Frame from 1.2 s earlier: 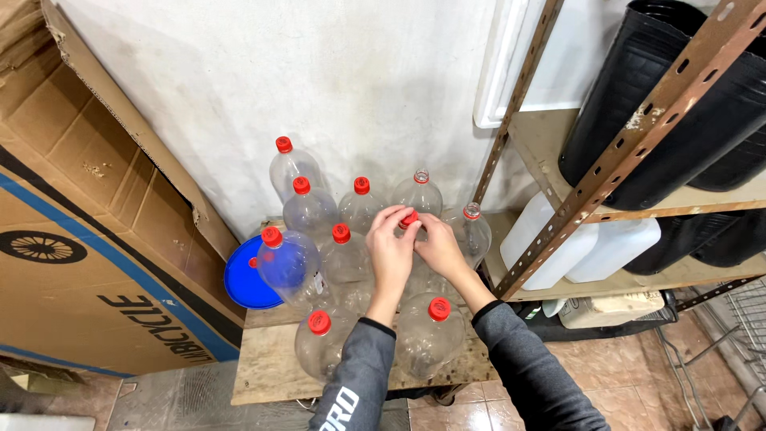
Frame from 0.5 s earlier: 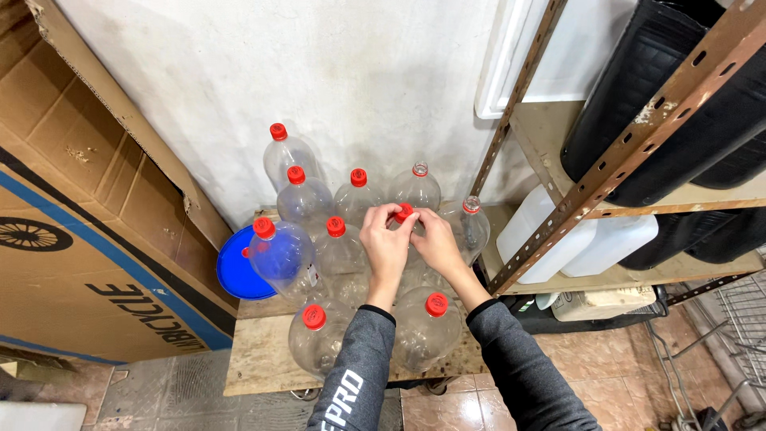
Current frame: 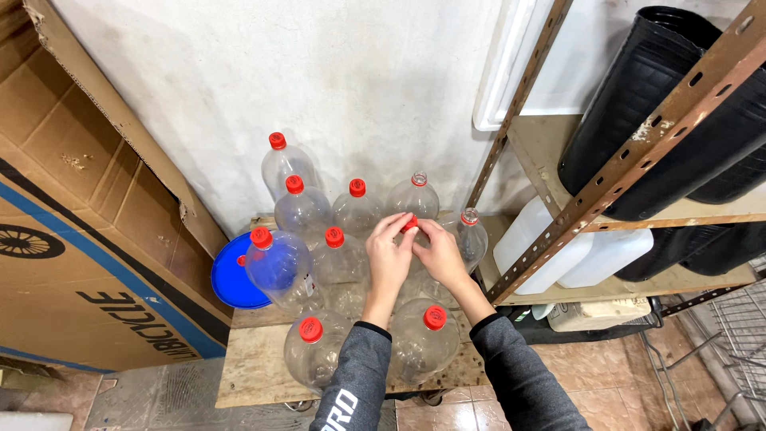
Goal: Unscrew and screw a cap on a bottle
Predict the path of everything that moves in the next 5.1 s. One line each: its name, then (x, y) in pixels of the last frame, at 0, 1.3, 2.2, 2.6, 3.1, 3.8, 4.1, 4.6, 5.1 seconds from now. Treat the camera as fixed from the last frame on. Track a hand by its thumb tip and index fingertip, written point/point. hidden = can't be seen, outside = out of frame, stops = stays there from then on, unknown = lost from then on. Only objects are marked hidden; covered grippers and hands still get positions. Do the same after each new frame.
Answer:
red bottle cap: hidden hidden (223, 261) (179, 262) (398, 173) (417, 178) stops
left hand: (414, 229)/(411, 212) (380, 261)/(366, 216) (237, 261)/(243, 257) (185, 264)/(173, 251) (408, 181)/(401, 175) (424, 188)/(420, 170) (426, 187)/(422, 174) (426, 188)/(421, 172) (423, 187)/(416, 164)
right hand: (408, 242)/(408, 225) (403, 243)/(408, 220) (534, 390)/(539, 376) (501, 295)/(499, 280) (409, 195)/(434, 172) (414, 193)/(438, 165) stops

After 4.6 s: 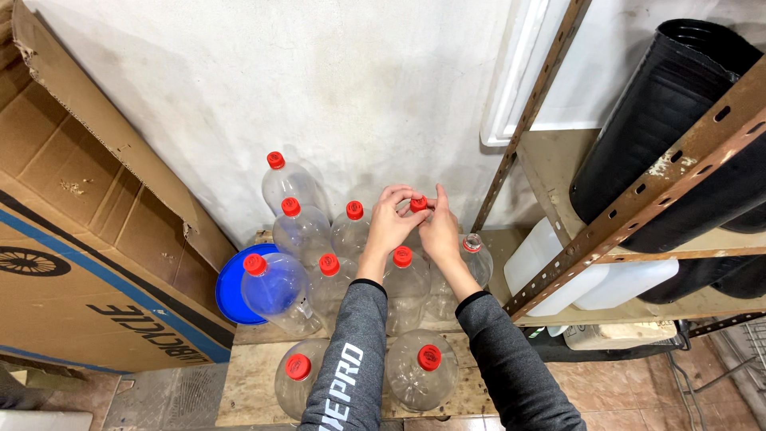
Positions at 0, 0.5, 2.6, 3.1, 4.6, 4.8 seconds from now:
red bottle cap: hidden hidden (217, 292) (355, 384) (459, 244) (461, 245)
left hand: (425, 213)/(421, 196) (422, 211)/(415, 187) (225, 295)/(222, 283) (368, 383)/(358, 373) (465, 253)/(470, 225) (473, 258)/(470, 226)
right hand: (418, 219)/(439, 187) (416, 219)/(437, 187) (545, 412)/(552, 390) (470, 275)/(486, 253) (450, 263)/(462, 239) (451, 264)/(462, 239)

